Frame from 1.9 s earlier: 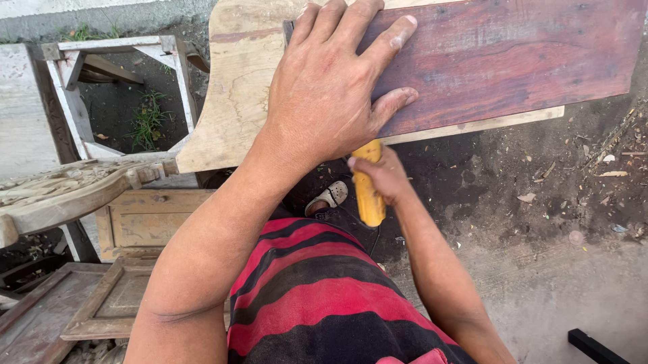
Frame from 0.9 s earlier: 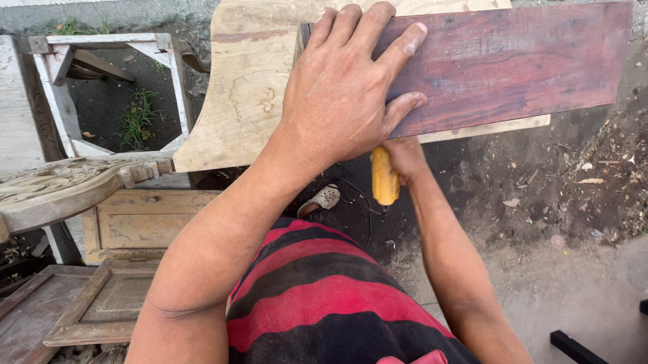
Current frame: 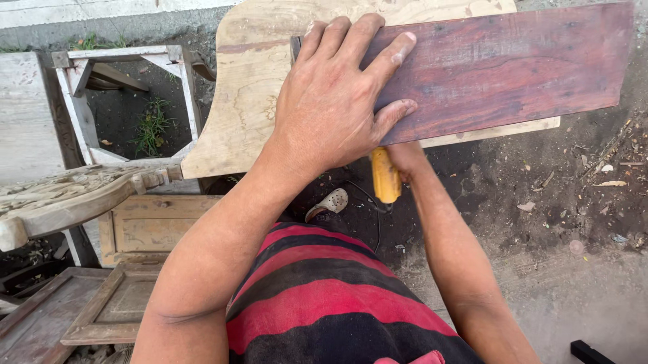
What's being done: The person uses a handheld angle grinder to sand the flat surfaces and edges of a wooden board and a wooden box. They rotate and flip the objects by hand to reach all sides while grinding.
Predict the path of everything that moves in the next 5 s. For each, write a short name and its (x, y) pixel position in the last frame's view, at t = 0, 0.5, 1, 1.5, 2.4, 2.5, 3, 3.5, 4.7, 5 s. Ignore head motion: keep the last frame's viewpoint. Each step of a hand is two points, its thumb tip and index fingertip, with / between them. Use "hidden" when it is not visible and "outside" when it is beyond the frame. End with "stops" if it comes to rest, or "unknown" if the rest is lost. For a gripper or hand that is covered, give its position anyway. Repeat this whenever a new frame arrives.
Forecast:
reddish-brown wooden box: (464, 76) (488, 71) (489, 70) (517, 79) (514, 84) (517, 85) (517, 84) (491, 93) (515, 125) (526, 127)
yellow angle grinder: (385, 170) (349, 183) (393, 167) (370, 158) (389, 154) (397, 157) (389, 168) (365, 170) (412, 196) (415, 198)
left hand: (407, 110)/(403, 33) (416, 107)/(424, 31) (417, 103)/(424, 26) (430, 148)/(458, 55) (433, 150)/(458, 62) (435, 148)/(458, 62) (428, 159)/(454, 69) (421, 168)/(477, 103) (437, 193)/(486, 116) (445, 185)/(498, 110)
right hand: (373, 126)/(372, 117) (336, 144)/(334, 133) (397, 120)/(393, 115) (366, 133)/(361, 140) (397, 133)/(390, 130) (404, 134)/(393, 135) (388, 154)/(383, 150) (356, 181)/(352, 173) (407, 196)/(401, 186) (412, 196)/(407, 188)

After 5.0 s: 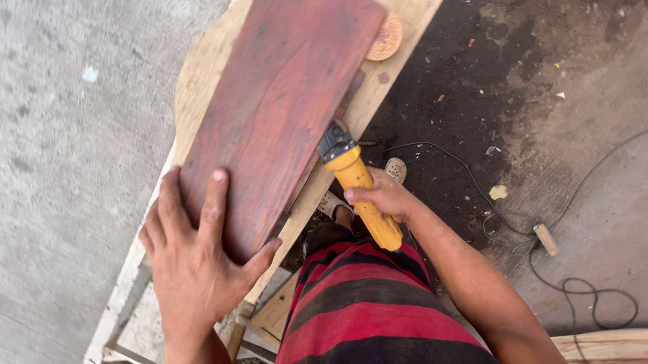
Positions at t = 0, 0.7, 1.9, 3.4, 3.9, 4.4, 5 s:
reddish-brown wooden box: (283, 119) (287, 114) (280, 128) (274, 131) (278, 134) (272, 130) (278, 132)
yellow angle grinder: (357, 185) (341, 210) (349, 201) (335, 211) (346, 197) (332, 209) (337, 211)
left hand: (271, 244)/(217, 173) (252, 230)/(203, 170) (256, 234)/(198, 171) (255, 235)/(197, 173) (262, 238)/(200, 175) (282, 255)/(208, 177) (273, 251)/(210, 176)
right hand: (347, 193)/(348, 180) (327, 214)/(326, 191) (327, 200)/(326, 185) (305, 204)/(302, 184) (319, 191)/(320, 171) (317, 214)/(316, 200) (324, 215)/(321, 203)

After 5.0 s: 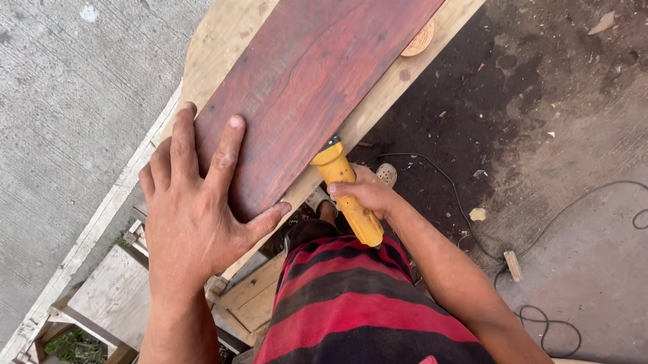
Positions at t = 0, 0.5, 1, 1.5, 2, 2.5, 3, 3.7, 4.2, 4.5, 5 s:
reddish-brown wooden box: (304, 91) (299, 92) (307, 88) (309, 90) (306, 94) (279, 89) (299, 89) (199, 96) (195, 110) (194, 140) (196, 165)
yellow angle grinder: (343, 187) (340, 201) (345, 191) (327, 189) (352, 169) (374, 174) (449, 174) (484, 197) (489, 168) (496, 175) (465, 164)
left hand: (285, 206)/(237, 115) (284, 210)/(233, 118) (287, 208)/(233, 119) (295, 203)/(239, 114) (292, 206)/(239, 120) (291, 247)/(268, 206) (410, 248)/(429, 242) (236, 186)/(214, 131) (195, 105)/(191, 72) (206, 168)/(182, 129) (183, 211)/(173, 178)
right hand: (331, 189)/(329, 177) (327, 211)/(323, 195) (330, 194)/(331, 183) (304, 172)/(304, 155) (337, 160)/(337, 153) (365, 180)/(363, 168) (441, 167)/(422, 162) (502, 178)/(484, 171) (509, 145)/(490, 144) (512, 154)/(494, 153) (474, 148)/(457, 150)

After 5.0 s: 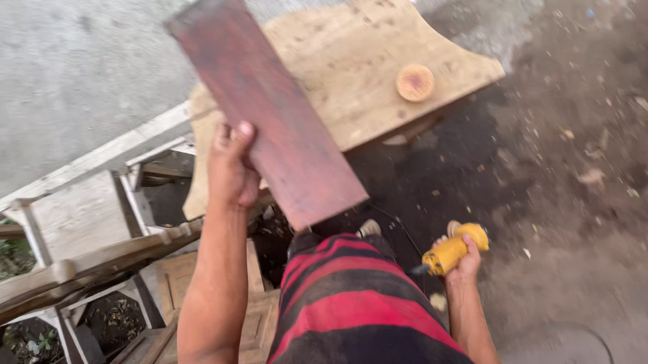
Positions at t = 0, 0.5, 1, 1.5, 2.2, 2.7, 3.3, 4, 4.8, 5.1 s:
reddish-brown wooden box: (268, 113) (272, 123) (231, 131) (225, 99) (319, 78) (319, 78) (331, 76) (338, 79) (336, 84) (331, 82)
yellow angle grinder: (454, 250) (434, 248) (444, 252) (447, 248) (445, 220) (435, 213) (374, 211) (342, 209) (345, 220) (336, 222)
left hand: (248, 130)/(248, 111) (238, 127)/(230, 99) (223, 95)/(213, 95) (239, 92)/(222, 53) (397, 278)/(424, 263) (389, 273)/(413, 255) (289, 118)/(266, 50) (293, 146)/(283, 64) stops
right hand: (466, 238)/(451, 236) (446, 229)/(432, 227) (460, 236)/(445, 233) (460, 234)/(444, 232) (443, 220)/(432, 217) (436, 215)/(427, 210) (363, 225)/(367, 210) (324, 206)/(331, 186) (328, 213)/(333, 203) (317, 215)/(321, 201)

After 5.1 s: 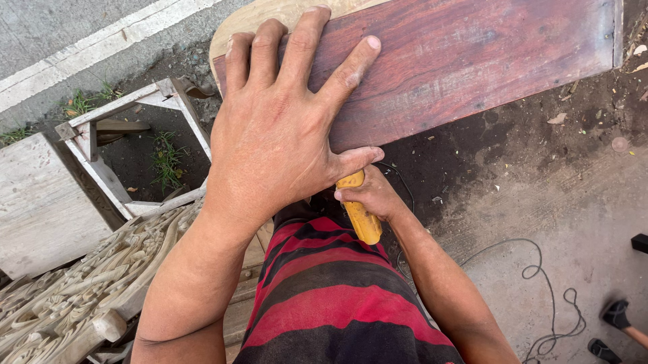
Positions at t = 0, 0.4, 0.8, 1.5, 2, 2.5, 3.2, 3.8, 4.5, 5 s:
reddish-brown wooden box: (425, 66) (423, 70) (425, 70) (435, 78) (430, 69) (428, 73) (429, 74) (431, 75) (444, 69) (448, 72)
yellow angle grinder: (357, 202) (369, 198) (400, 171) (382, 185) (398, 180) (355, 208) (379, 185) (384, 176) (390, 170) (389, 165)
left hand: (372, 162)/(373, 43) (371, 161)/(373, 43) (372, 157)/(379, 44) (374, 161)/(386, 43) (371, 158)/(377, 40) (376, 160)/(381, 44) (371, 159)/(381, 44) (369, 158)/(384, 43) (370, 159)/(388, 42) (382, 153)/(379, 40)
right hand: (337, 195)/(336, 175) (346, 186)/(351, 171) (383, 166)/(392, 145) (363, 179)/(369, 156) (385, 173)/(390, 154) (335, 196)/(336, 176) (364, 178)/(366, 154) (370, 172)/(376, 155) (377, 167)/(380, 153) (378, 165)/(380, 153)

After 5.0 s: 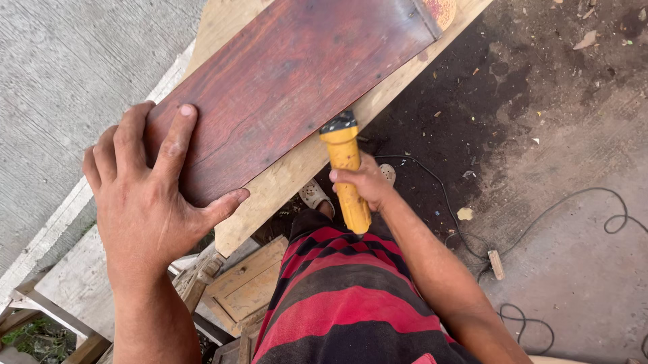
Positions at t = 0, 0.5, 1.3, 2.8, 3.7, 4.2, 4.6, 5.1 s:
reddish-brown wooden box: (289, 96) (295, 81) (298, 82) (218, 128) (194, 133) (198, 133) (190, 137) (198, 133)
yellow angle grinder: (346, 170) (346, 161) (334, 155) (352, 171) (345, 181) (323, 202) (340, 194) (366, 173)
left hand: (251, 191)/(189, 111) (254, 194)/(193, 111) (257, 199)/(197, 118) (216, 180)/(151, 120) (210, 186)/(145, 125) (211, 185)/(147, 123) (204, 186)/(140, 125) (210, 183)/(149, 124)
right hand: (332, 174)/(336, 161) (333, 162)/(335, 153) (317, 140)/(322, 131) (332, 167)/(339, 153) (321, 169)/(323, 159) (299, 196)/(308, 172) (314, 182)/(317, 170) (344, 151)/(344, 143)

